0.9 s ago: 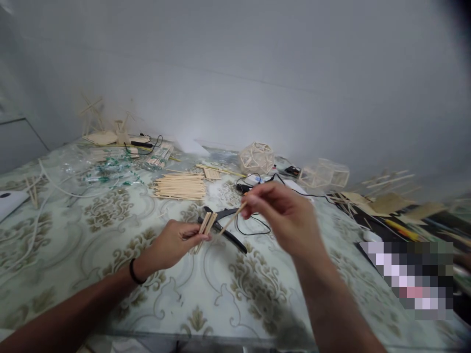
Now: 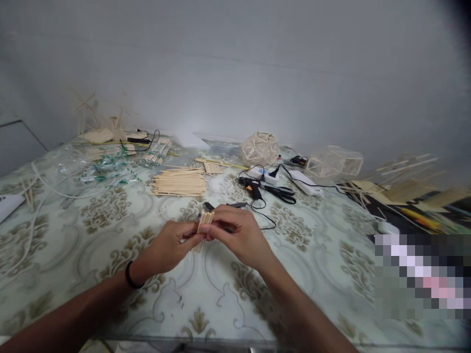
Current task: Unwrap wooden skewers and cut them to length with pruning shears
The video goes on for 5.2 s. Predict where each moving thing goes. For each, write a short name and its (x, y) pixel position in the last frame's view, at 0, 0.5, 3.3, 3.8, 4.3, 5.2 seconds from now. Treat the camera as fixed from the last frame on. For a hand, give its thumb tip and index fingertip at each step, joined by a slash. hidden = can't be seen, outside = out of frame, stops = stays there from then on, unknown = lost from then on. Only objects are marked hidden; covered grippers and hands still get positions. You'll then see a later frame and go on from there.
black pruning shears: (213, 208) (213, 208) (230, 210) (228, 211) (236, 185) (233, 207)
right hand: (201, 223)/(205, 235) (203, 222)/(204, 229) (231, 204)/(224, 197) (233, 205)/(227, 204) (228, 196)/(233, 200) (202, 224)/(205, 228)

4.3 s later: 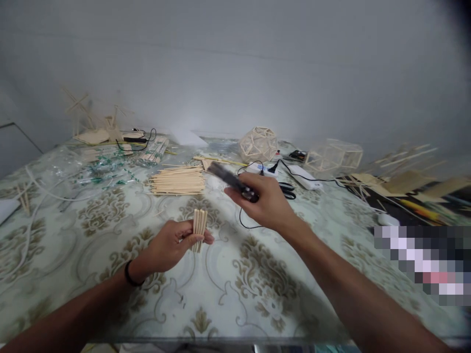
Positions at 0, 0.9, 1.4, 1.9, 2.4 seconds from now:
black pruning shears: (235, 182) (232, 205) (235, 211) stops
left hand: (204, 234)/(212, 241) (205, 239)/(205, 251) (207, 242)/(211, 250) (207, 245)/(214, 253) (209, 245)/(215, 253)
right hand: (227, 194)/(233, 198) (201, 224)/(205, 227) (206, 222)/(209, 228) (207, 222)/(210, 223) (208, 223)/(216, 226)

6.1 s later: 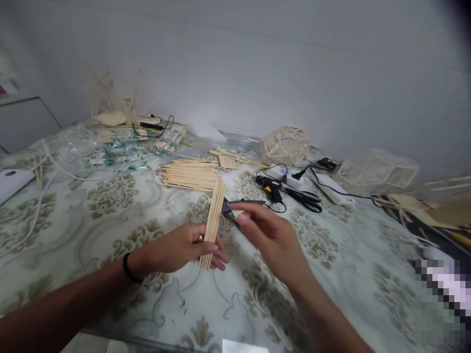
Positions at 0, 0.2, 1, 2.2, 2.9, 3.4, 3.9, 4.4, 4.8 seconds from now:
bundle of wooden skewers: (213, 225) (219, 233) (220, 242) (208, 253) (197, 220) (195, 217) (194, 213) (194, 216) (197, 223)
left hand: (225, 246)/(220, 252) (227, 254)/(225, 264) (218, 241)/(219, 248) (219, 226)/(216, 232) (198, 192)/(195, 193) (195, 191)/(193, 192) (192, 187)/(190, 188) (195, 189)/(192, 189) (198, 196)/(198, 194)
right hand: (231, 219)/(224, 216) (219, 225)/(217, 235) (216, 234)/(226, 253) (201, 253)/(227, 271) (203, 244)/(198, 268) (203, 247)/(196, 262) (205, 241)/(193, 252) (198, 248)/(190, 266) (195, 253)/(193, 276)

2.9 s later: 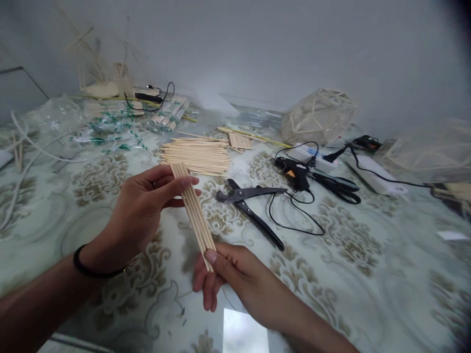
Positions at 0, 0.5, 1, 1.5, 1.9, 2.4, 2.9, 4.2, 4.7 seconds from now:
bundle of wooden skewers: (195, 216) (193, 211) (192, 206) (192, 210) (196, 219) (197, 218) (193, 221) (189, 212) (190, 208)
left hand: (197, 177)/(193, 178) (193, 175)/(190, 176) (188, 170)/(186, 171) (192, 173)/(188, 173) (196, 182)/(197, 180) (199, 182)/(199, 185) (193, 175)/(202, 183) (189, 171)/(193, 180) (186, 168)/(192, 177)
right hand: (204, 248)/(197, 275) (204, 251)/(195, 266) (206, 243)/(192, 253) (197, 251)/(188, 268) (193, 258)/(191, 280) (192, 259)/(193, 280) (191, 266)/(192, 288) (202, 252)/(195, 274) (209, 248)/(209, 280)

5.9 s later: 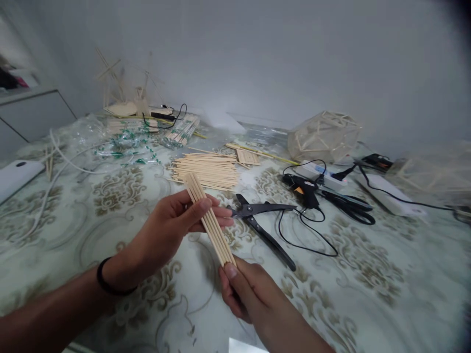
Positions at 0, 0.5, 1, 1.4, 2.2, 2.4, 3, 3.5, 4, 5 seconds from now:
bundle of wooden skewers: (210, 222) (209, 231) (208, 234) (209, 222) (208, 218) (207, 220) (208, 225) (210, 221) (222, 255) (233, 249)
left hand: (216, 196)/(220, 206) (213, 195)/(223, 210) (211, 194)/(221, 219) (207, 186)/(211, 205) (204, 184)/(209, 202) (204, 184)/(209, 202) (206, 186)/(211, 206) (211, 186)/(209, 200) (224, 252)/(233, 248) (214, 249)/(229, 255)
right hand: (223, 260)/(229, 300) (220, 270)/(226, 308) (219, 273)/(227, 312) (230, 254)/(231, 286) (234, 253)/(242, 296) (233, 255)/(241, 297) (227, 267)/(239, 306) (233, 258)/(244, 292) (250, 277)/(258, 300) (246, 256)/(235, 246)

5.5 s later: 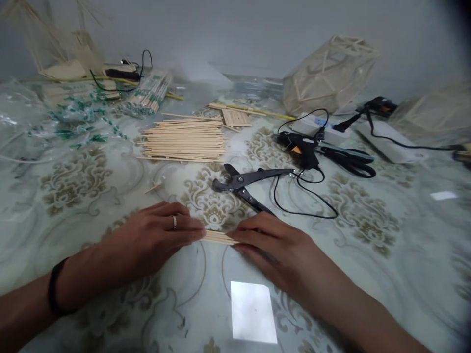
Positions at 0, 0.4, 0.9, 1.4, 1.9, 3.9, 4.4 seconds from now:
bundle of wooden skewers: (217, 237) (216, 237) (208, 237) (203, 239) (205, 239) hidden (204, 242)
left hand: (184, 237)/(213, 241) (187, 238)/(200, 240) (158, 213)/(158, 219) (168, 221)/(160, 236) (176, 247)/(183, 233) unknown
right hand: (238, 244)/(223, 240) (250, 242)/(241, 238) (256, 242)/(245, 237) (251, 240)/(243, 240) (251, 241)/(244, 238) unknown

